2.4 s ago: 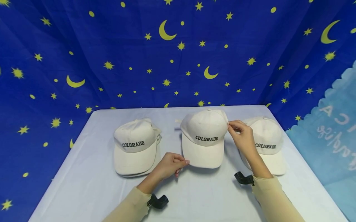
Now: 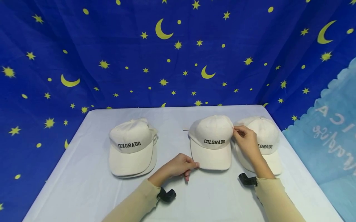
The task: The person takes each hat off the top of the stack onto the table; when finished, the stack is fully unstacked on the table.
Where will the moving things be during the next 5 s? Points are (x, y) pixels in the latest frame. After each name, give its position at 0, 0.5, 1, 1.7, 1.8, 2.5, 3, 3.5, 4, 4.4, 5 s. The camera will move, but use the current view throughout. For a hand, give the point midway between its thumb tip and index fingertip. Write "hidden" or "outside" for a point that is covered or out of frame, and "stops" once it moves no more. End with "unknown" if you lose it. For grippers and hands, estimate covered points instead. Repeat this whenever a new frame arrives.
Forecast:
left hand: (197, 168) (200, 167) (201, 167) (203, 167) (203, 166) (185, 156) (139, 159) (122, 167) (116, 178) (117, 177) (121, 178)
right hand: (231, 129) (234, 129) (236, 130) (238, 128) (239, 126) (218, 116) (187, 114) (166, 120) (153, 121) (149, 122) (146, 122)

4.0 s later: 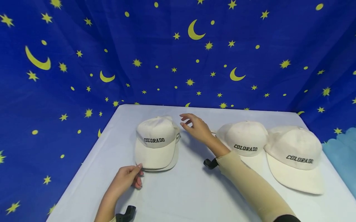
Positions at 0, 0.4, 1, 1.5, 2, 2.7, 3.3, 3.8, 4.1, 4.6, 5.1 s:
white Colorado baseball cap: (155, 142) (155, 142) (155, 141) (154, 142) (150, 141) (149, 139) (150, 135) (155, 133) (158, 133) (167, 133) (176, 132)
left hand: (141, 170) (142, 170) (145, 171) (141, 168) (135, 165) (134, 163) (135, 162) (142, 161) (147, 161) (156, 161) (163, 161)
right hand: (179, 119) (174, 120) (171, 120) (167, 123) (165, 123) (167, 120) (169, 115) (174, 113) (177, 113) (188, 111) (198, 111)

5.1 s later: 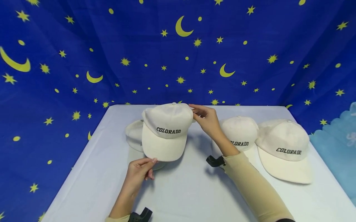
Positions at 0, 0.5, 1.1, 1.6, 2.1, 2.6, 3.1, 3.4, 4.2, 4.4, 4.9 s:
white Colorado baseball cap: (167, 131) (174, 134) (181, 136) (184, 137) (186, 139) (187, 141) (186, 143) stops
left hand: (155, 161) (164, 162) (171, 164) (174, 166) (176, 168) (177, 169) stops
right hand: (189, 109) (195, 111) (201, 115) (203, 118) (203, 120) (203, 121) (202, 124) (201, 124) (204, 126) stops

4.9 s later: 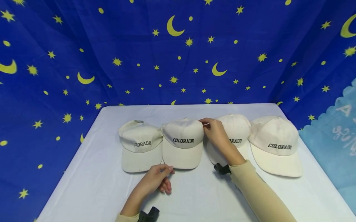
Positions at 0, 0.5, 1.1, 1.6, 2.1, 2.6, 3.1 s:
left hand: (173, 170) (148, 161) (118, 160) (126, 163) (135, 167) (136, 168) (132, 168)
right hand: (200, 124) (200, 110) (167, 113) (152, 125) (145, 133) (144, 139) (139, 139)

